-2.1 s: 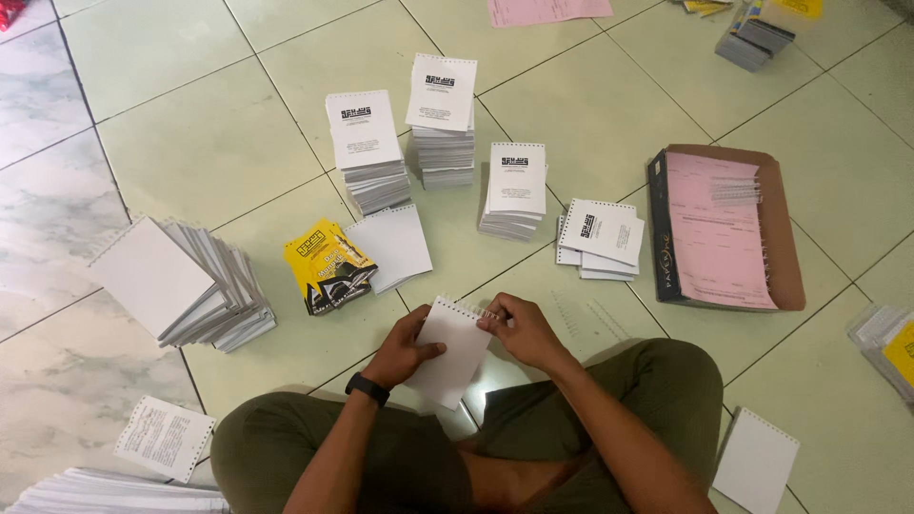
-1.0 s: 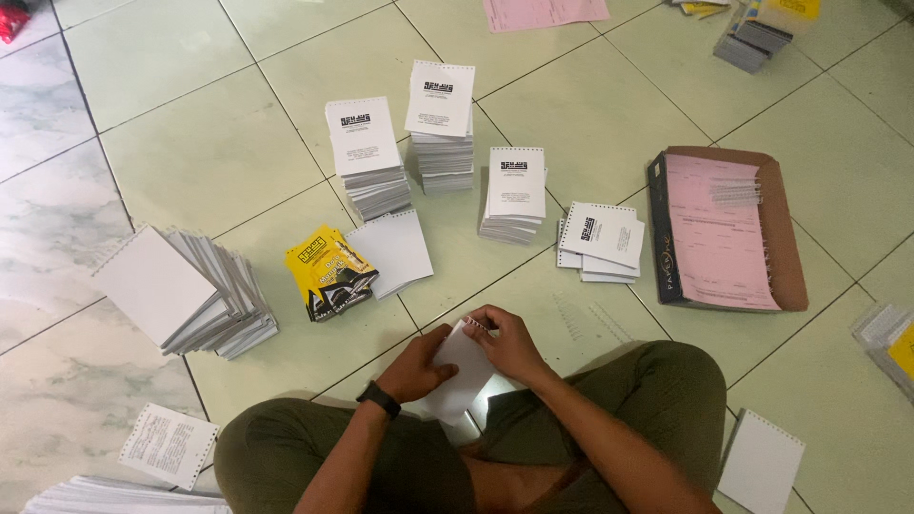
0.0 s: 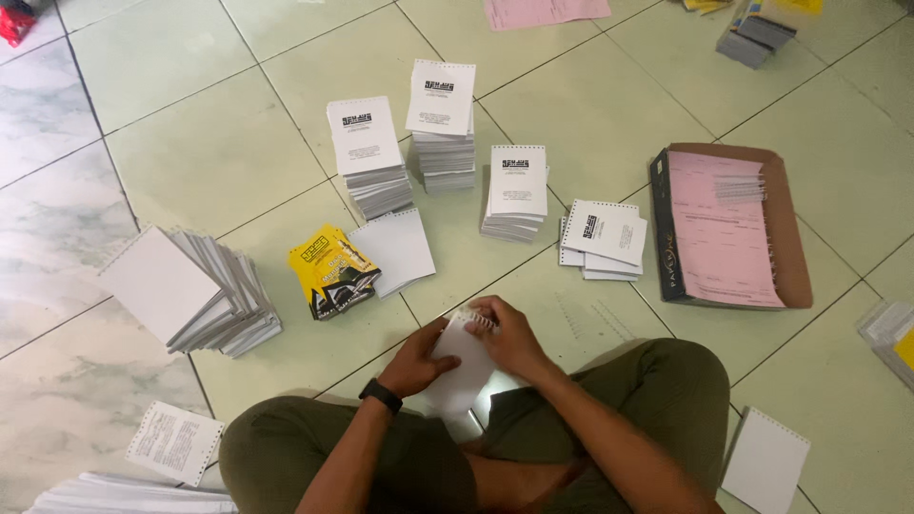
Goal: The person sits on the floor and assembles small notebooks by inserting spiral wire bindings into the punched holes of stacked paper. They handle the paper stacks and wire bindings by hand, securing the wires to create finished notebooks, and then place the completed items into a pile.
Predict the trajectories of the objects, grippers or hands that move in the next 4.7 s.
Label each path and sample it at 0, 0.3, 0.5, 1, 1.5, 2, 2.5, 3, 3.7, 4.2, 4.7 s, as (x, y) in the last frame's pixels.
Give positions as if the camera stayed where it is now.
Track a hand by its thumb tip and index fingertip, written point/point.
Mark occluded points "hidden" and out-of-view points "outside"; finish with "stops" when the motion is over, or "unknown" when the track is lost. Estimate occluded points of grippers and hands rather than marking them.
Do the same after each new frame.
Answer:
white spiral notebook: (460, 363) (458, 361) (454, 359) (450, 355) (450, 356) (462, 367) (462, 371) (465, 373) (484, 348) (479, 362) (466, 391)
left hand: (458, 361)/(461, 337) (455, 356)/(458, 332) (453, 354)/(455, 329) (452, 347)/(449, 326) (451, 348)/(449, 325) (460, 364)/(462, 339) (462, 364)/(461, 340) (460, 368)/(466, 344) (463, 367)/(479, 323) (491, 399)/(513, 375) (490, 441)/(509, 416)
right hand: (469, 323)/(477, 319) (472, 326)/(480, 319) (477, 322)/(484, 316) (482, 321)/(490, 317) (484, 322)/(493, 319) (476, 328)/(483, 326) (474, 332)/(484, 328) (471, 329)/(478, 326) (496, 329)/(483, 316) (551, 407)/(536, 384) (549, 439)/(556, 423)

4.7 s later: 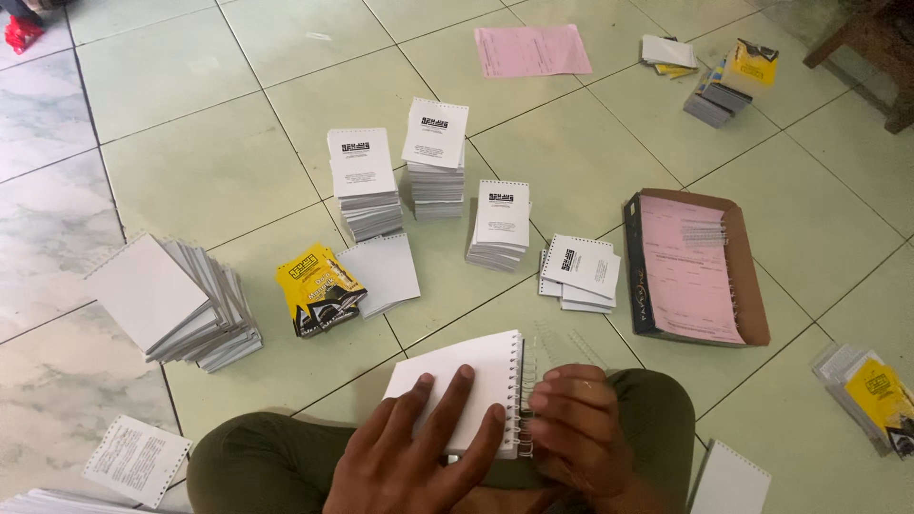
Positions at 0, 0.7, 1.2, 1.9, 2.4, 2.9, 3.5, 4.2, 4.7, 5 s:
white spiral notebook: (457, 393) (460, 438) (469, 434) (449, 446) (437, 441) (430, 449) (384, 435) (111, 286) (134, 281) (149, 279)
left hand: (478, 438)/(496, 414) (458, 474)/(470, 442) (422, 465)/(460, 412) (427, 466)/(436, 418) (418, 453)/(428, 413) (414, 454)/(427, 413) (361, 432)/(365, 385) (101, 291)/(89, 282) unknown
right hand: (531, 442)/(538, 426) (512, 444)/(497, 401) (485, 427)/(475, 412) (461, 431)/(470, 415) (469, 421)/(470, 403) (432, 410)/(439, 400) (390, 378)/(401, 375) (504, 328)/(507, 318) (586, 272)/(594, 238) (585, 277)/(596, 248)

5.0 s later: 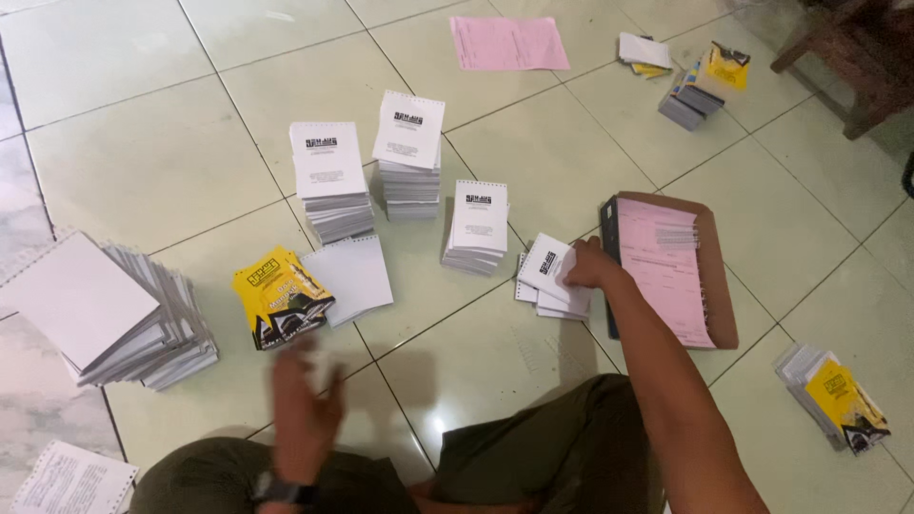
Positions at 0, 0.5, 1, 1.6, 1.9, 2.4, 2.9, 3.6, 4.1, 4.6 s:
block of punched pages with printed title page: (557, 270) (508, 351) (430, 339) (430, 338) (423, 340) (206, 349) (219, 363) (234, 366) (230, 374) (364, 336)
yellow and black notebook cover: (283, 296) (283, 296) (283, 296) (283, 296) (283, 296) (279, 290) (302, 266) (266, 346) (266, 352) (376, 323)
plain white back cover: (350, 278) (350, 278) (350, 278) (350, 278) (350, 278) (350, 278) (346, 278) (340, 278) (353, 269) (381, 336)
left hand: (335, 370)/(309, 339) (480, 373)/(455, 337) (417, 345)/(412, 333) (417, 347)/(411, 328) (413, 348)/(408, 340) (215, 350)/(193, 342) (234, 349)/(217, 333) (250, 343)/(247, 335) (251, 345)/(245, 334) (371, 334)/(350, 314)
right hand: (564, 285)/(574, 255) (509, 364)/(525, 330) (447, 344)/(442, 337) (449, 348)/(442, 335) (444, 352)/(439, 344) (306, 295)/(337, 274) (318, 287)/(326, 294) (349, 280)/(387, 266) (375, 283)/(383, 293) (403, 347)/(405, 328)

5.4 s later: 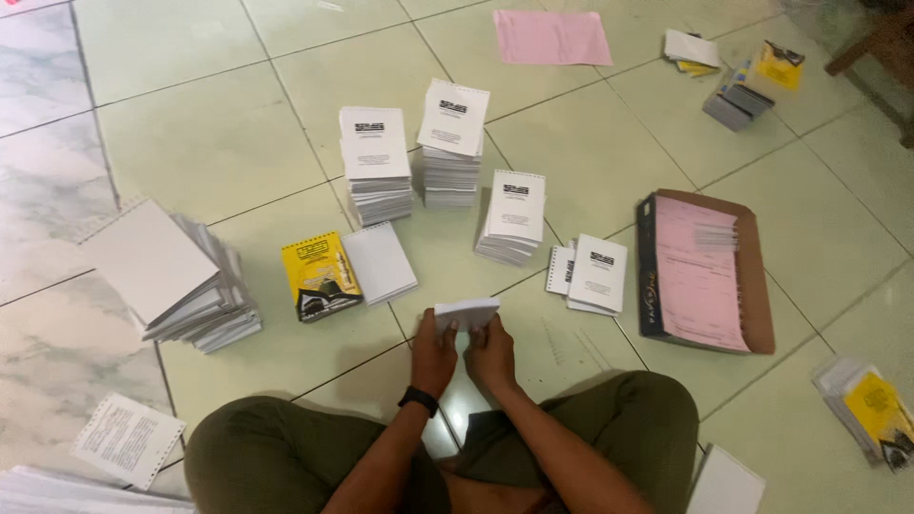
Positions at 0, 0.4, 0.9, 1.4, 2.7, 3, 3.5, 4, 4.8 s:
block of punched pages with printed title page: (466, 314) (441, 324) (447, 360) (450, 366) (474, 327) (461, 359) (464, 370) (473, 377) (469, 392)
plain white back cover: (466, 320) (441, 324) (446, 360) (450, 366) (475, 330) (461, 360) (464, 370) (472, 377) (468, 392)
white wire binding: hidden hidden (524, 312) (483, 335) (503, 332) (503, 313) (481, 321) (484, 330) (494, 348)
left hand: (451, 324)/(450, 316) (439, 319)/(425, 309) (442, 346)/(439, 340) (449, 357)/(446, 352) (467, 325)/(448, 307) (455, 353)/(457, 338) (461, 363)/(460, 359) (464, 373)/(468, 360) (468, 381)/(472, 365)
right hand: (478, 331)/(473, 327) (531, 339)/(545, 322) (519, 323)/(517, 306) (466, 348)/(473, 326) (502, 337)/(512, 302) (504, 322)/(504, 302) (478, 330)/(475, 315) (477, 349)/(481, 328) (469, 334)/(469, 335)

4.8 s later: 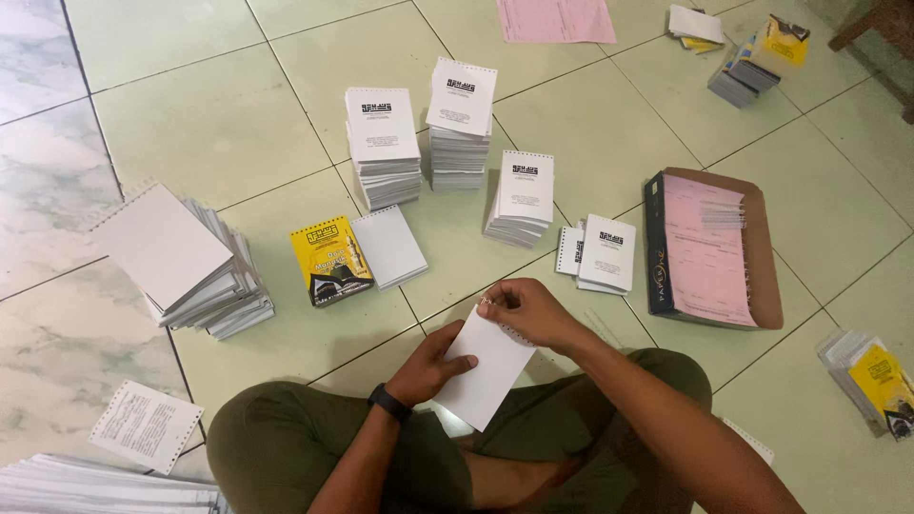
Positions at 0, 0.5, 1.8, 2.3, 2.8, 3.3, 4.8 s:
block of punched pages with printed title page: (483, 368) (486, 370) (486, 352) (480, 371) (478, 405) (486, 423) (483, 440)
plain white back cover: (483, 368) (486, 370) (486, 356) (480, 369) (478, 405) (486, 423) (483, 440)
white wire binding: (507, 326) (510, 324) (517, 322) (522, 387) (547, 436) (543, 450) (508, 387)
left hand: (482, 358)/(485, 342) (484, 359)/(486, 348) (471, 367)/(481, 346) (463, 381)/(476, 366) (476, 436)/(484, 412) (469, 449)/(481, 421) (472, 444)/(474, 416)
right hand: (481, 312)/(481, 313) (484, 319)/(479, 294) (497, 329)/(481, 311) (524, 385)/(509, 376) (543, 452)/(537, 442) (547, 445)/(524, 431) (524, 400)/(531, 398)

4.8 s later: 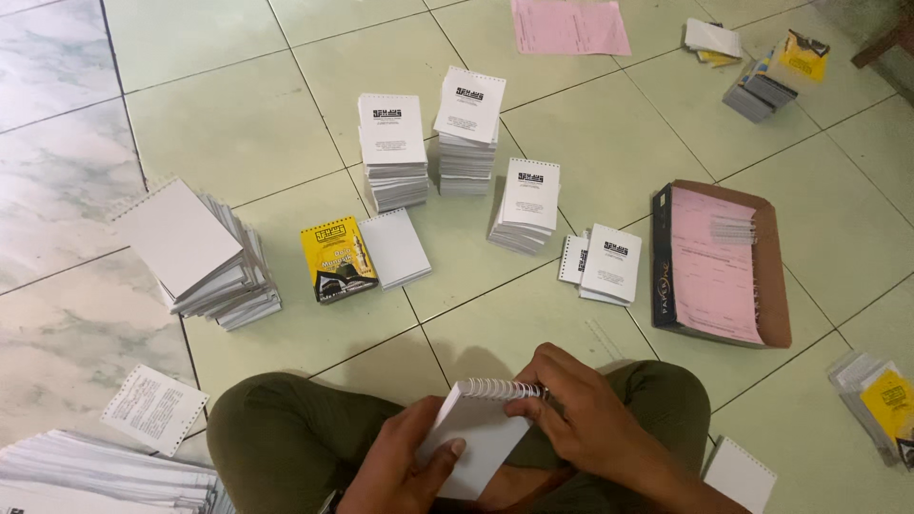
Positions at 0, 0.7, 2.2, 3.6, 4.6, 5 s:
block of punched pages with printed title page: (473, 438) (469, 430) (487, 437) (494, 440) (485, 453) (482, 452)
plain white back cover: (473, 438) (469, 430) (487, 437) (494, 440) (485, 453) (482, 452)
white wire binding: (500, 388) (490, 366) (510, 384) (518, 385) (509, 407) (508, 401)
left hand: (462, 442)/(466, 415) (455, 422)/(459, 395) (478, 437)/(483, 419) (478, 443)/(481, 418) (469, 462)/(476, 430) (467, 463)/(473, 433)
right hand: (514, 401)/(521, 400) (512, 384)/(516, 378) (496, 396)/(511, 382) (541, 407)/(566, 400) (505, 424)/(505, 406) (490, 420)/(505, 406)

